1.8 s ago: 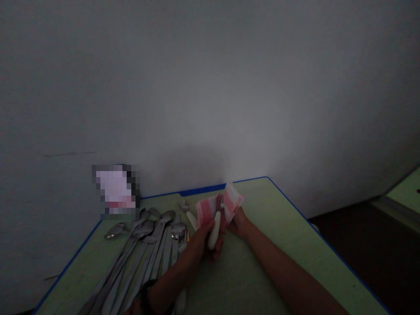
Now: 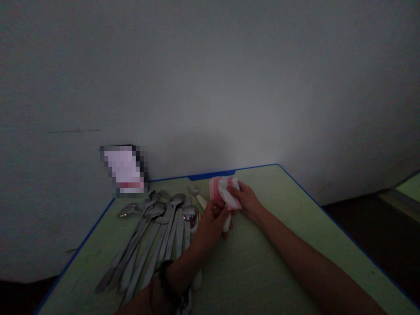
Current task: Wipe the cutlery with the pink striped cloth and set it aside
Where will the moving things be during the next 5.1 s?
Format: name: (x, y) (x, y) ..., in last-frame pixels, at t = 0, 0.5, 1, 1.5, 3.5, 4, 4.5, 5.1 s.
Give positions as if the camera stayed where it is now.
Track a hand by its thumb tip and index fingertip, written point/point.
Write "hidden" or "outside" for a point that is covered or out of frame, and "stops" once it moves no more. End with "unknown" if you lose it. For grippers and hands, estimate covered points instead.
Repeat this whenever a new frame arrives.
pink and white striped cloth: (224, 192) (229, 188) (230, 189) (228, 187) hidden (237, 189) (238, 189) (229, 190)
white-handled fork: (228, 217) (235, 212) (227, 203) (233, 205) (228, 207) (226, 207) (219, 198) (217, 190)
left hand: (232, 207)/(224, 209) (238, 213)/(231, 215) (227, 201)/(223, 205) (231, 206)/(235, 209) (233, 209)/(216, 194) (231, 206)/(220, 195) (217, 196)/(212, 193) (212, 193)/(212, 187)
right hand: (229, 189)/(228, 185) (239, 177)/(230, 184) (234, 181)/(227, 187) (238, 178)/(233, 186) unknown

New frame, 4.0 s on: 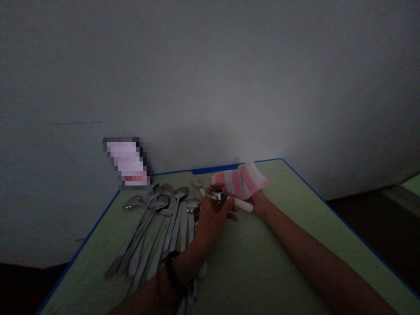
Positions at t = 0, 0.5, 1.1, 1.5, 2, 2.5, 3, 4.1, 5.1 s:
pink and white striped cloth: (240, 182) (241, 183) (232, 184) (236, 178) (223, 188) (226, 182) stops
white-handled fork: (230, 200) (222, 191) (220, 184) (232, 189) (223, 190) (228, 191) (233, 188) (228, 199) (226, 200)
left hand: (235, 199)/(224, 188) (220, 189)/(215, 186) (216, 186)/(215, 180) (225, 201)/(226, 205) (221, 202)/(226, 205) (228, 201)/(228, 211) (227, 203)/(227, 214) (228, 200)/(225, 213) (224, 198)/(223, 212)
right hand: (244, 169)/(221, 181) (242, 171)/(221, 182) (238, 175)/(231, 176) (244, 169)/(235, 173) (225, 187)/(223, 181) (235, 177)/(228, 188) (244, 169)/(230, 176) (230, 183)/(226, 186) (227, 187)/(225, 185)

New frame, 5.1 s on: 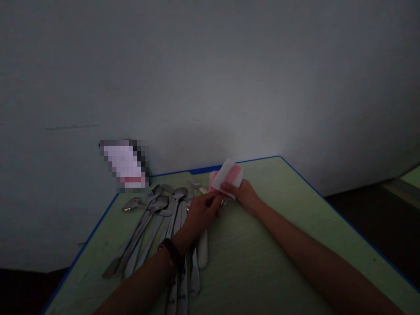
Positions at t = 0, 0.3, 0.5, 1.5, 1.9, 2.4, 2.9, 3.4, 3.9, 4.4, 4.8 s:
left hand: (221, 197)/(220, 211) (221, 196)/(221, 210) (221, 196)/(220, 209) (226, 199)/(224, 213) (226, 200)/(224, 213) (228, 202)/(226, 215) (225, 202)/(223, 215) (226, 200)/(226, 213) (224, 197)/(226, 208) (221, 198)/(222, 209) (221, 198)/(222, 209)
right hand: (224, 186)/(223, 185) (225, 190)/(224, 187) (226, 190)/(224, 187) (233, 176)/(230, 176) (230, 180)/(228, 176) (233, 174)/(228, 177) (229, 180)/(227, 178) (228, 184)/(225, 180) (227, 186)/(224, 180) (224, 190)/(221, 185) (224, 190)/(222, 186)

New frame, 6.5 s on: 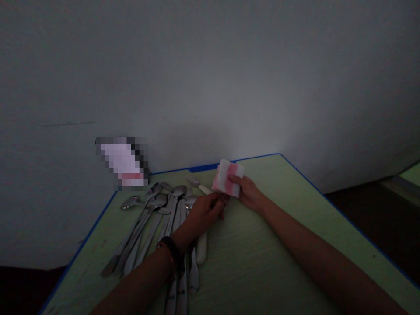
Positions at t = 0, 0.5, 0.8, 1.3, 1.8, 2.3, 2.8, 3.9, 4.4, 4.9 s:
pink and white striped cloth: (228, 178) (236, 173) (236, 174) (225, 179) (231, 174) (228, 178) (234, 173) (226, 177) (227, 176) (229, 173)
white-handled fork: (224, 199) (230, 191) (230, 190) (204, 185) (210, 182) (205, 184) (207, 181) (223, 191) (225, 190) (221, 182)
left hand: (225, 200)/(224, 211) (222, 204)/(222, 215) (221, 202)/(221, 213) (211, 183)/(209, 181) (209, 183)/(210, 187) (218, 188)/(217, 186) (211, 186)/(220, 190) (226, 198)/(229, 200) (228, 198)/(231, 200) (222, 190)/(222, 202)
right hand: (229, 176)/(227, 175) (241, 166)/(232, 168) (240, 167)/(233, 167) (230, 175)/(223, 178) (237, 168)/(230, 171) (228, 176)/(226, 174) (236, 174)/(234, 167) (230, 175)/(228, 172) (232, 171)/(228, 175) (242, 168)/(234, 168)

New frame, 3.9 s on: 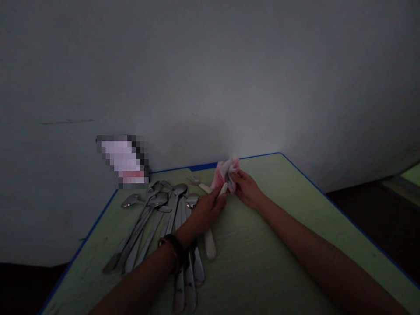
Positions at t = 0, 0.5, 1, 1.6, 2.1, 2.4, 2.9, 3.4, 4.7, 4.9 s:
pink and white striped cloth: (226, 175) (228, 175) (230, 172) (227, 177) (228, 177) (230, 173) (233, 171) (231, 176) (219, 181) (219, 182)
white-handled fork: (224, 189) (226, 188) (222, 181) (226, 190) (226, 188) (221, 181) (216, 178) (203, 180) (194, 179) (196, 179)
left hand: (227, 196)/(229, 198) (229, 197)/(232, 199) (223, 189)/(223, 200) (229, 198)/(229, 206) (226, 194)/(226, 205) (221, 189)/(226, 196) (218, 186)/(222, 194) (219, 186)/(216, 197) (212, 183)/(210, 193) (216, 184)/(214, 192)
right hand: (231, 174)/(229, 171) (233, 170)/(229, 173) (243, 167)/(235, 167) (230, 176)/(229, 176) (235, 168)/(230, 171) (240, 167)/(233, 165) (234, 171)/(232, 167) (237, 174)/(231, 168) (230, 181)/(224, 180) (224, 189)/(221, 186)

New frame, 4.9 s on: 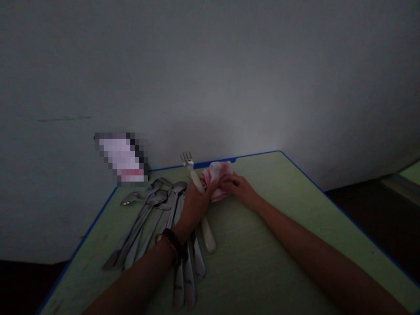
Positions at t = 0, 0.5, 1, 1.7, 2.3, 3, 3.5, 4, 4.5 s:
pink and white striped cloth: (219, 180) (229, 174) (227, 171) (227, 176) (227, 178) (235, 170) (223, 178) (232, 170) (230, 171)
white-handled fork: (195, 177) (200, 175) (219, 181) (222, 189) (222, 189) (228, 186) (223, 180) (227, 179) (227, 182)
left hand: (216, 182)/(213, 189) (212, 182)/(212, 194) (220, 186)/(223, 198) (225, 192)/(227, 201) (226, 193)/(227, 203) (227, 197)/(229, 205) (225, 194)/(223, 211) (225, 193)/(223, 209) (226, 197)/(221, 214)
right hand: (223, 187)/(220, 184) (232, 173)/(234, 168) (239, 170)/(235, 169) (227, 177)/(225, 175) (228, 176)/(227, 176) (236, 167)/(235, 164) (230, 179)/(226, 175) (240, 167)/(233, 167) (237, 166)/(229, 169)

